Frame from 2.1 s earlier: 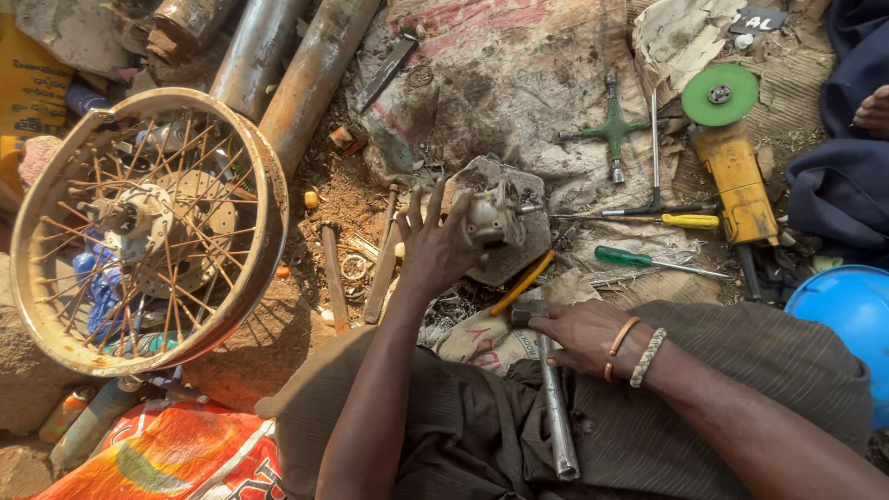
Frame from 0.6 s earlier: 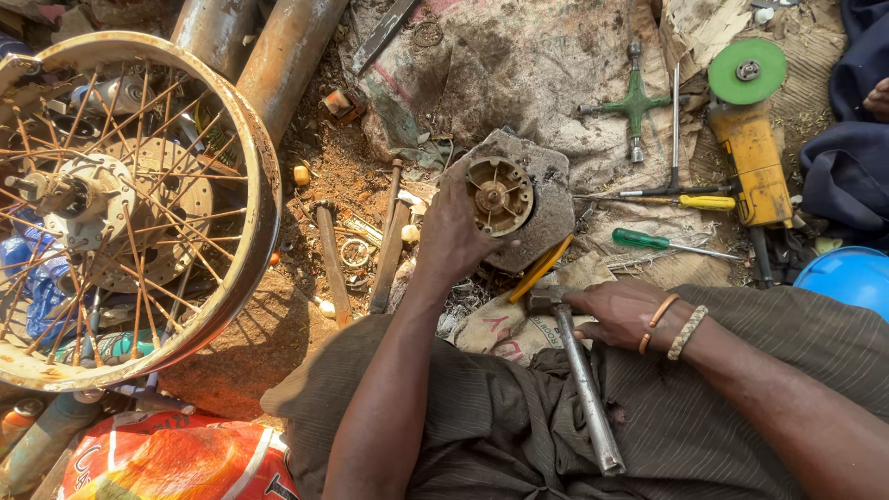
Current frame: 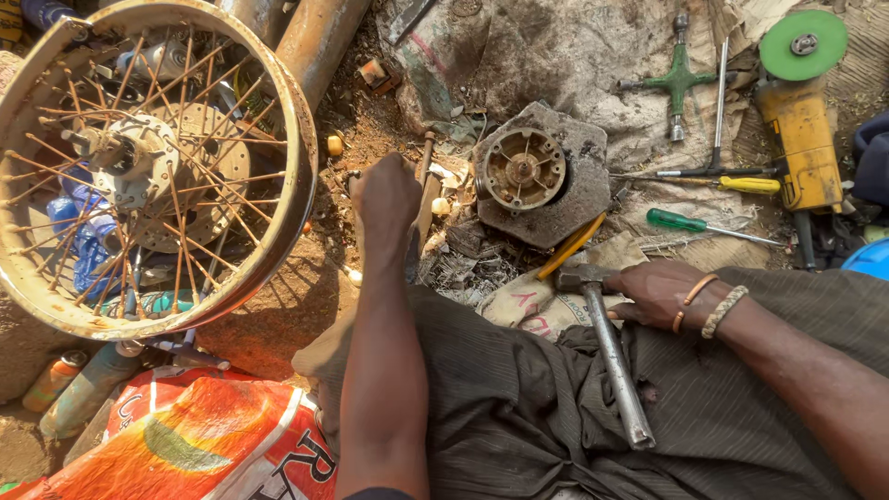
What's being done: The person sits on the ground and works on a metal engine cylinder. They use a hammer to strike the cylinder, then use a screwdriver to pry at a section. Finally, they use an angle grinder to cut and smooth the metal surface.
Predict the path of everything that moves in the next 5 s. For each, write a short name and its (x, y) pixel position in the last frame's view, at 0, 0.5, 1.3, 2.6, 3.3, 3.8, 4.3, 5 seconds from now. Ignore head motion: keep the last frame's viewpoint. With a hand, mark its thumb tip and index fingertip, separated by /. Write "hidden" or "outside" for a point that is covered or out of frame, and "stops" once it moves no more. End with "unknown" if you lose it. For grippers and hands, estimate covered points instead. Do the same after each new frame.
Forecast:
steel-handled hammer: (610, 347) (608, 342) (674, 331) (774, 109) (851, 7) outside outside outside
long metal punch rod: (420, 187) (425, 167) (456, 112) (520, 90) (537, 102) (551, 106) (606, 130) (622, 140)
left hand: (407, 154)/(403, 169) (440, 166)/(432, 173) (487, 112)/(489, 94) (536, 112)/(543, 94) (541, 112)/(549, 96) (561, 131)/(572, 105) (624, 156)/(640, 117) (636, 163)/(655, 125)
right hand: (609, 316)/(616, 295) (581, 322)/(601, 287) (618, 303)/(627, 268) (674, 147)/(693, 145) (787, 58)/(813, 75) (887, 220)/outside outside outside

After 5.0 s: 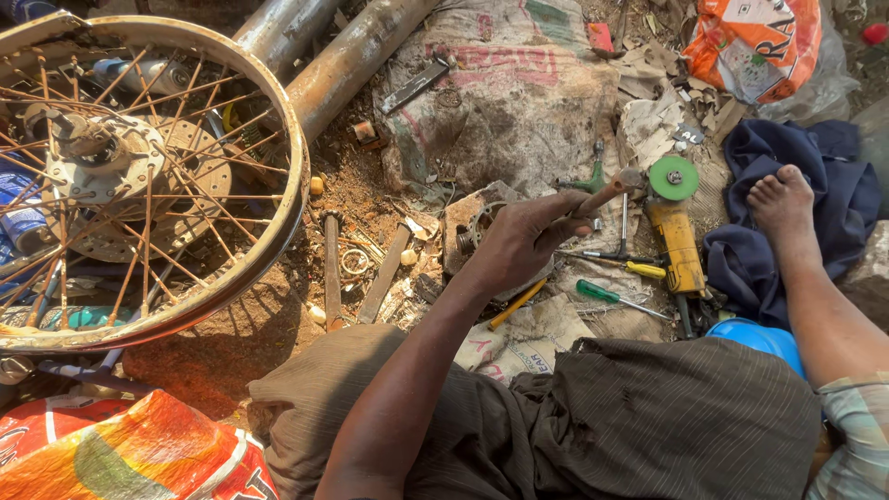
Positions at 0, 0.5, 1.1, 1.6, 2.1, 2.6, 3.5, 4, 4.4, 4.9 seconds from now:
round ribbed metal hub (engine cylinder): (485, 229) (485, 229) (532, 226) (517, 228) stops
steel-handled hammer: (856, 233) (866, 175) (622, 355) (602, 358) (604, 358) (606, 356) (692, 349) (752, 345) (728, 368) (824, 264)
long metal punch rod: (586, 207) (584, 257) (486, 242) (428, 245) (480, 183) (474, 204) (568, 192) (503, 176) (534, 147) (592, 137)
left hand: (589, 229)/(602, 204) (600, 257)/(614, 250) (542, 231)/(517, 215) (458, 233)/(451, 238) (505, 188)/(483, 219) (510, 190)/(508, 232) (584, 196)/(603, 175) (537, 167)/(526, 214) (566, 129)/(547, 176) (607, 139)/(609, 169)
right hand: (775, 131)/(782, 162) (767, 113)/(754, 134) (599, 314)/(603, 318) (568, 328)/(582, 332) (572, 327)/(585, 331) (575, 328)/(589, 330) (768, 138)/(765, 157) (709, 374)/(730, 367) (694, 395)/(714, 382) (742, 250)/(754, 252)

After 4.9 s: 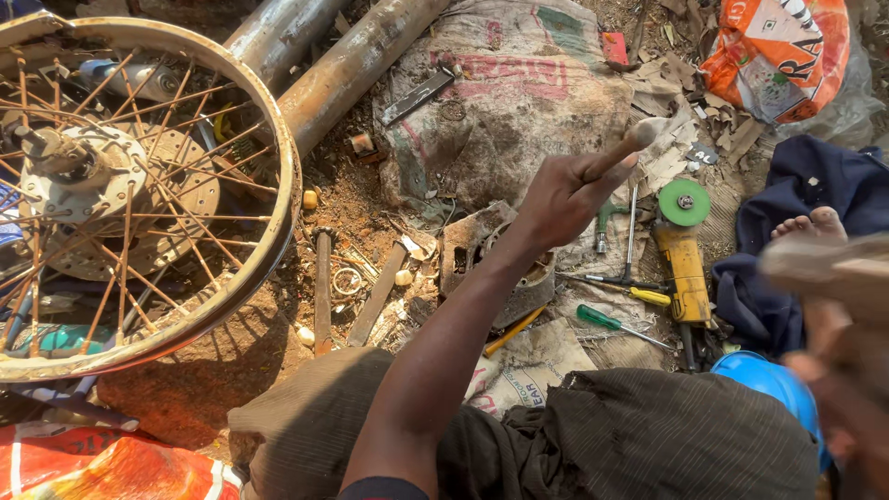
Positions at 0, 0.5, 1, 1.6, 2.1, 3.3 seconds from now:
steel-handled hammer: (840, 312) (864, 156) (805, 388) (820, 391) (807, 306) (878, 264)
long metal punch rod: (600, 165) (588, 181) (520, 237) (562, 239) (588, 253) (457, 191)
left hand: (616, 169)/(617, 199) (614, 185)/(591, 222) (558, 237)/(537, 273) (595, 239)/(572, 271) (612, 251)/(615, 268) (487, 183)/(484, 227)
right hand: (753, 290)/(766, 292) (827, 199)/(823, 211) (750, 416)/(749, 405) (753, 420)/(768, 412) (726, 350)/(752, 352) (767, 166)/(745, 177)

